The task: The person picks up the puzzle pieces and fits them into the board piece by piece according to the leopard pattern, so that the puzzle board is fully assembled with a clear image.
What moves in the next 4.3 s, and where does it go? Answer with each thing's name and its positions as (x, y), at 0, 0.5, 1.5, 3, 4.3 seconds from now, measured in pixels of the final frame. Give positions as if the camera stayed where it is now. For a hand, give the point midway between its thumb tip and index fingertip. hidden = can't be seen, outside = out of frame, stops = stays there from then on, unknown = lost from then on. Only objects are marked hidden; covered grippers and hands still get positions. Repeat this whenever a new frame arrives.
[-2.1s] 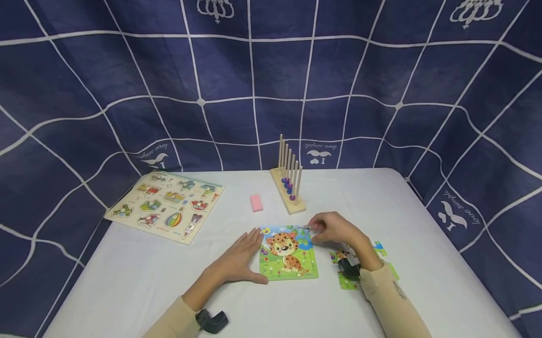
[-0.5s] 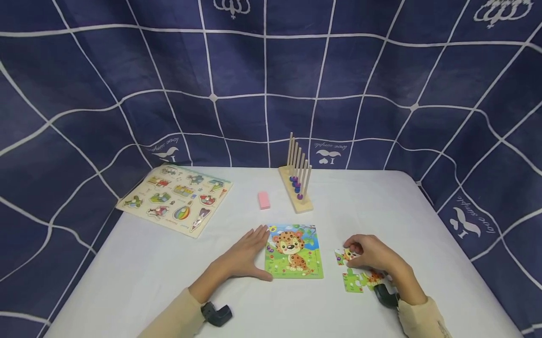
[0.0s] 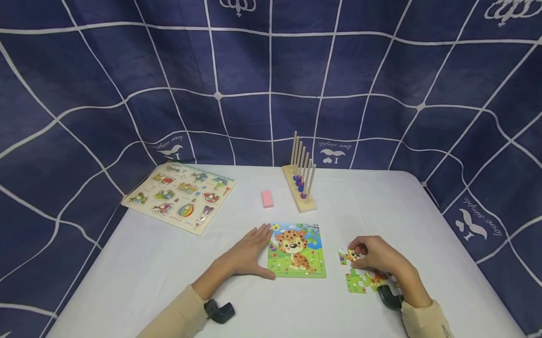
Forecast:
jigsaw piece with butterfly and leopard cheek: (348, 255) (348, 256) (347, 254) (329, 250) (290, 250)
right hand: (350, 264) (351, 264) (350, 262) (329, 257) (292, 255)

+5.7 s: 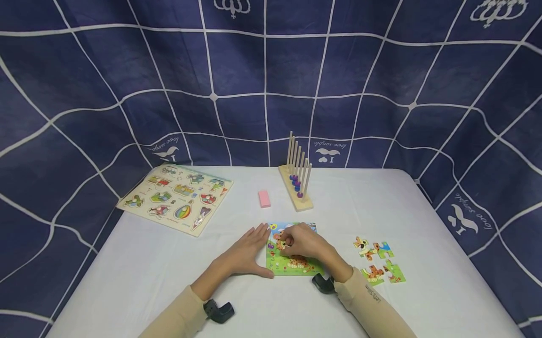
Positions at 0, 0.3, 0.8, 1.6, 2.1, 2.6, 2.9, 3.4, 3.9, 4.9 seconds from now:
right hand: (278, 253) (277, 252) (278, 253) (279, 253) (280, 251) (281, 253) (282, 254) (291, 255) (318, 254) (362, 253)

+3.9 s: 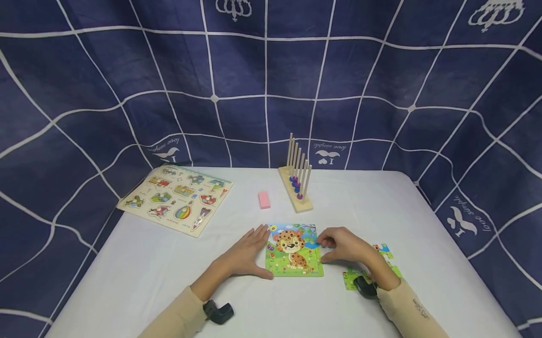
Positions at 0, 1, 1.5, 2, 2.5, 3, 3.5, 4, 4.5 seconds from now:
right hand: (318, 255) (362, 254) (364, 254) (364, 254) (366, 251) (369, 251) (368, 250) (363, 250) (355, 248)

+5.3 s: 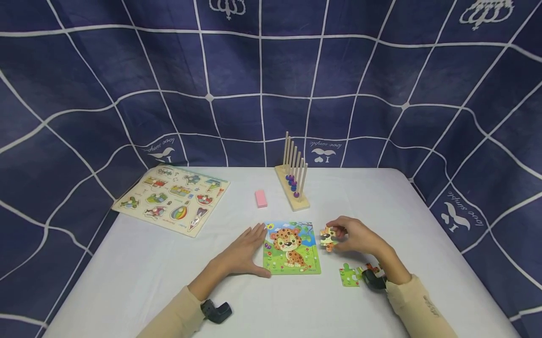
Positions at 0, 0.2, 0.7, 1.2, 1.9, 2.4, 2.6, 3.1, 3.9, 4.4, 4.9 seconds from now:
jigsaw piece with leopard face: (329, 238) (318, 240) (298, 242) (291, 244) stops
right hand: (329, 241) (319, 242) (300, 246) (290, 248) stops

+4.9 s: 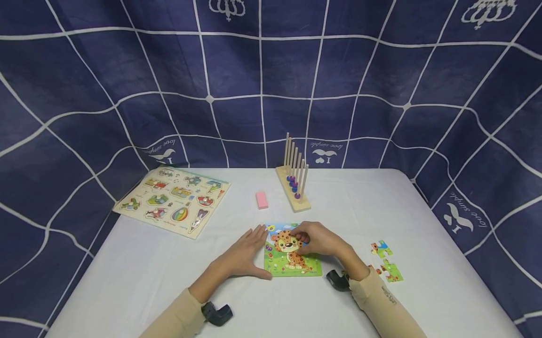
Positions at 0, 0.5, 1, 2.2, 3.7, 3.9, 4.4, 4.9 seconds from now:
right hand: (291, 248) (292, 249) (307, 251) (378, 252) (386, 254) (385, 255) (386, 256) (381, 253)

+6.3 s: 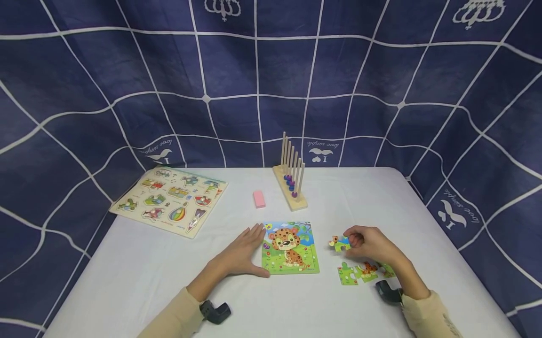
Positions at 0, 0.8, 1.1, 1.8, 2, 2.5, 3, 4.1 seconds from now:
blue and green jigsaw piece: (340, 243) (313, 243) (307, 245) stops
right hand: (344, 249) (316, 249) (309, 249) (304, 249) (305, 250) (304, 250) (302, 249) (297, 248)

